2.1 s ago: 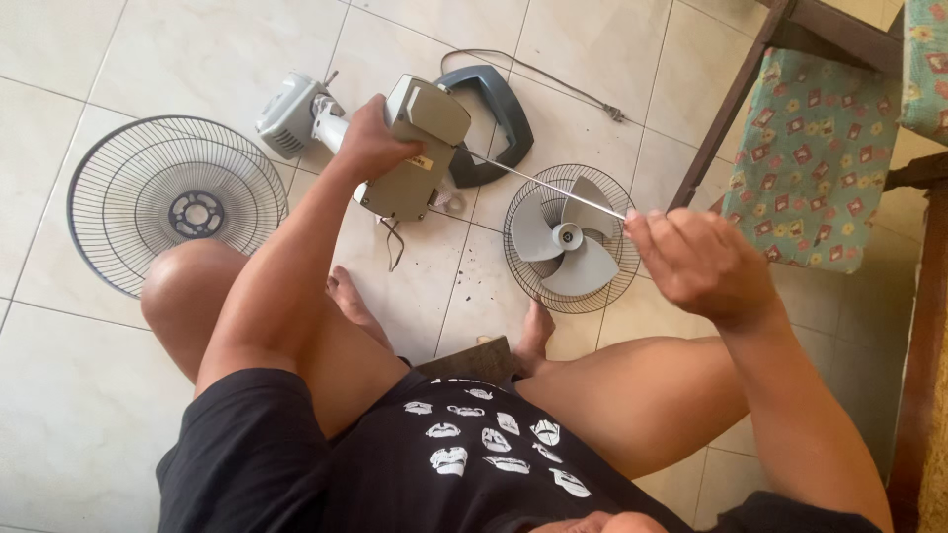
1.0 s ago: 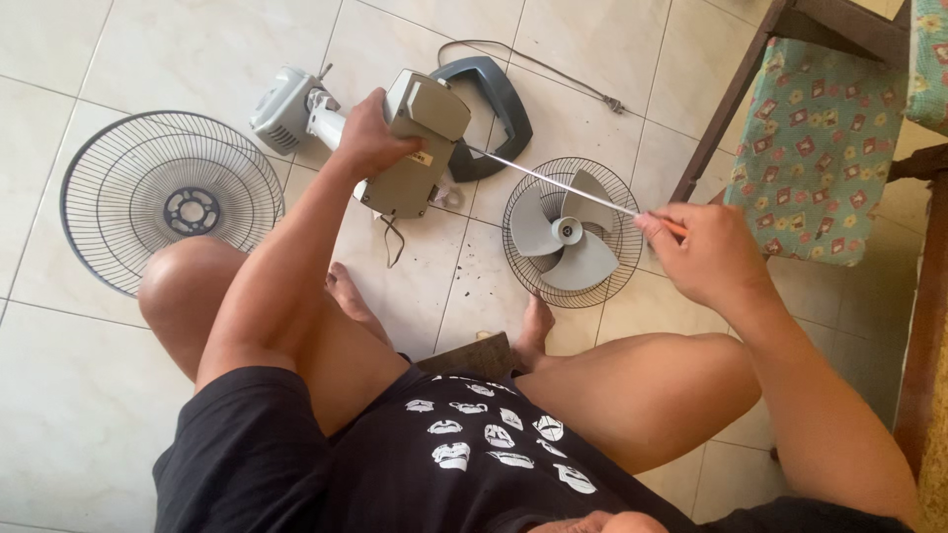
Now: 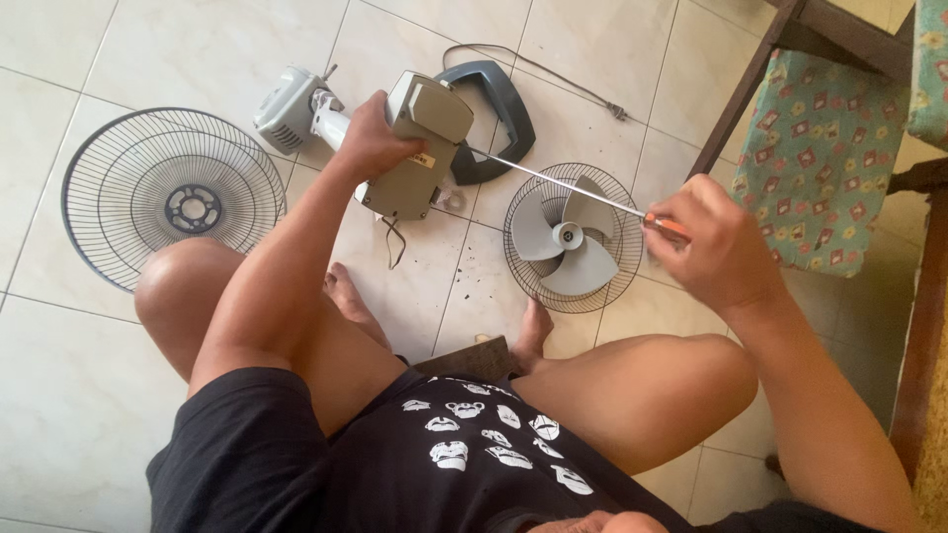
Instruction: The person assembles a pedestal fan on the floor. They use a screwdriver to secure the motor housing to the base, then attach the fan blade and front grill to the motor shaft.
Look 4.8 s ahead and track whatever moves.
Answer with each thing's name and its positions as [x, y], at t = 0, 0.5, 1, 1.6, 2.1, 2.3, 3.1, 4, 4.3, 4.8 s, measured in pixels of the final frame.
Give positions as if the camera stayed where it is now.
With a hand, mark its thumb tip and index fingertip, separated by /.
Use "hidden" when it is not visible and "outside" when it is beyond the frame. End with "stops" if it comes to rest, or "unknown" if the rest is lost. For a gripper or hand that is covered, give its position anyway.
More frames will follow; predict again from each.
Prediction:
right hand: [643, 228]/[654, 212] [634, 222]/[632, 209] [647, 234]/[642, 219] [628, 228]/[636, 208] [628, 215]/[632, 209] [625, 223]/[634, 220] [619, 243]/[632, 235] [627, 230]/[637, 205] [648, 221]/[645, 205] [632, 228]/[633, 223]

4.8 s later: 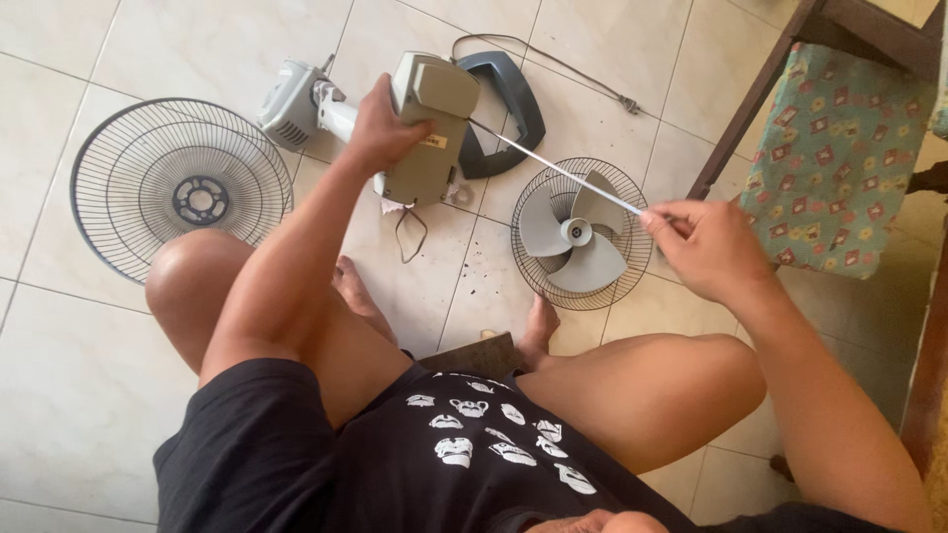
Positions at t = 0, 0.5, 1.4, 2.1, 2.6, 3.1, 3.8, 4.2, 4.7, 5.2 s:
gray fan body with motor and base: [412, 114] [418, 113] [406, 97] [395, 88] [403, 85] [405, 92] [416, 104] stops
long orange-handled screwdriver: [591, 187] [602, 165] [551, 115] [499, 85] [512, 81] [559, 177] [545, 195] stops
left hand: [430, 125]/[401, 92] [436, 126]/[406, 97] [433, 98]/[403, 77] [378, 96]/[355, 103] [437, 133]/[412, 116] [444, 137]/[399, 101] [449, 148]/[404, 110] stops
right hand: [648, 223]/[650, 218] [658, 186]/[666, 195] [509, 173]/[524, 175] [437, 134]/[459, 145] [475, 137]/[483, 143] [626, 243]/[623, 224] [614, 228]/[615, 221] [608, 227]/[609, 219] stops

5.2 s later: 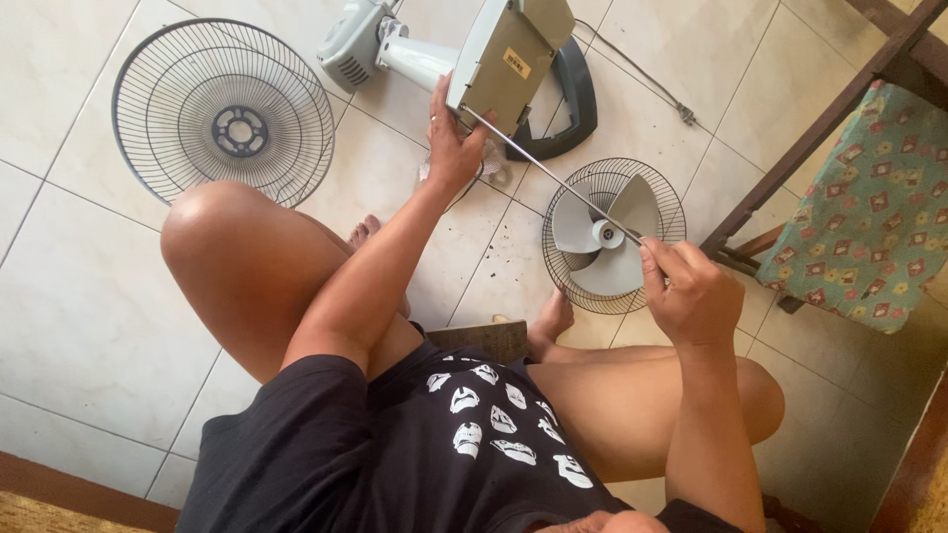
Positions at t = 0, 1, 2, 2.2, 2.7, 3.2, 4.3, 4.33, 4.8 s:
long orange-handled screwdriver: [584, 200] [613, 202] [619, 193] [618, 199] [618, 206] [622, 199] [625, 198] [625, 201] [618, 208]
left hand: [491, 117]/[450, 71] [492, 119]/[450, 70] [490, 119]/[451, 72] [493, 122]/[452, 75] [491, 124]/[455, 73] [495, 123]/[461, 74] [493, 126]/[467, 75] stops
right hand: [645, 246]/[649, 240] [691, 265]/[695, 241] [725, 263]/[744, 246] [718, 249]/[752, 235] [687, 266]/[715, 251] [696, 254]/[719, 238] [700, 262]/[730, 243] [700, 261]/[730, 243] [688, 254]/[697, 239]

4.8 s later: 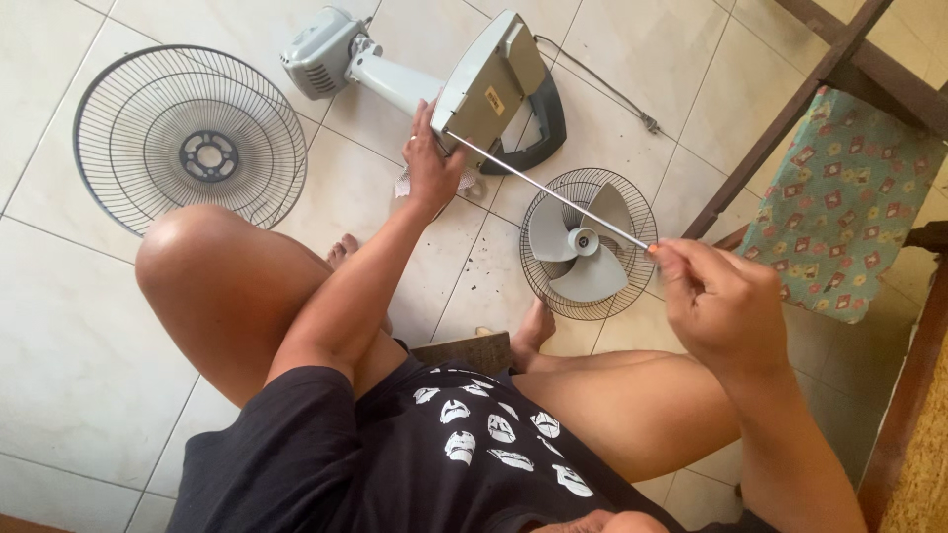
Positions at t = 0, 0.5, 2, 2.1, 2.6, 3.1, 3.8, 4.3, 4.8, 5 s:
right hand: [654, 253]/[661, 239] [652, 267]/[659, 247] [662, 243]/[666, 235] [658, 250]/[666, 240] [643, 257]/[659, 241] [643, 261]/[655, 241] [650, 267]/[656, 244] [644, 259]/[651, 253] [635, 266]/[651, 240] [636, 256]/[649, 234]

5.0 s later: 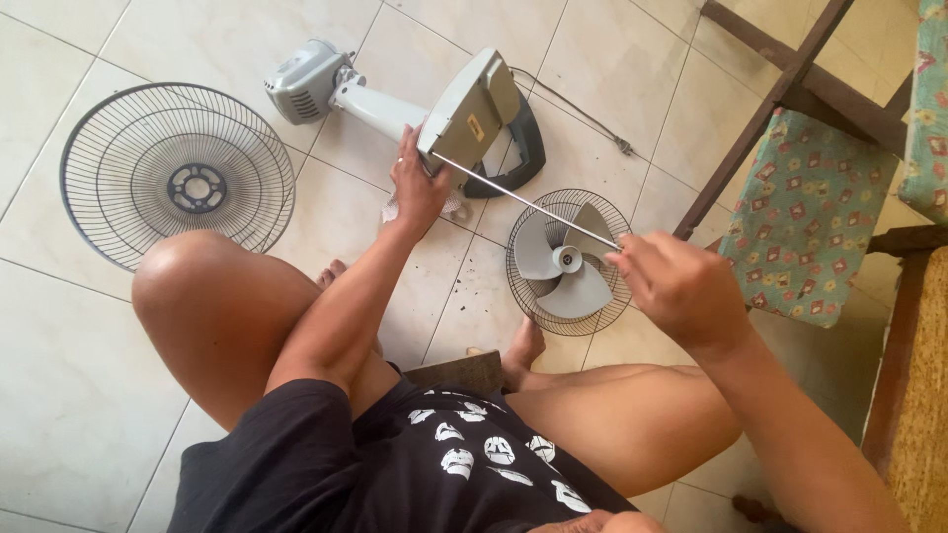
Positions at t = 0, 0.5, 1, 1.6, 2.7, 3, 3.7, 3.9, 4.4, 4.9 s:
gray fan body with motor and base: [431, 118] [428, 110] [426, 113] [424, 111] [413, 110] [405, 97] [391, 96] [385, 88] [375, 91] [372, 92]
long orange-handled screwdriver: [563, 221] [565, 206] [556, 217] [556, 211] [541, 217] [566, 217] [523, 230] [534, 233] stops
left hand: [452, 162]/[423, 121] [450, 159]/[414, 120] [445, 154]/[414, 120] [443, 153]/[411, 120] [435, 147]/[400, 114] [428, 134]/[392, 104] [391, 133]/[400, 147] [436, 147]/[385, 129] [425, 159]/[374, 131] [424, 159]/[372, 133]
right hand: [614, 255]/[624, 236] [632, 252]/[632, 228] [615, 250]/[622, 241] [607, 252]/[617, 227] [600, 254]/[603, 246] [634, 279]/[632, 274] [569, 284]/[570, 280] [582, 286]/[584, 280] [595, 280]/[600, 271] [591, 278]/[593, 271]

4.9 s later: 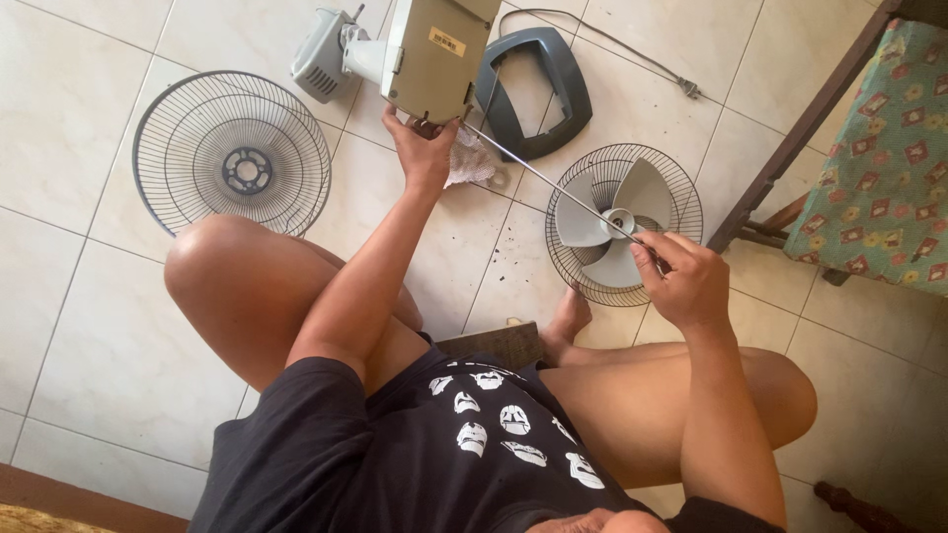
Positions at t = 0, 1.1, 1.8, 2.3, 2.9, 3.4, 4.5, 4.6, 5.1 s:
long orange-handled screwdriver: [575, 198] [575, 197] [573, 197] [584, 181] [605, 175] [592, 186] stops
right hand: [634, 245]/[638, 236] [629, 244]/[635, 225] [632, 246]/[634, 228] [649, 221]/[660, 212] [671, 199]/[704, 195] [671, 220]/[703, 213] [661, 226]/[694, 222] [665, 226]/[707, 207] [658, 233]/[699, 215]

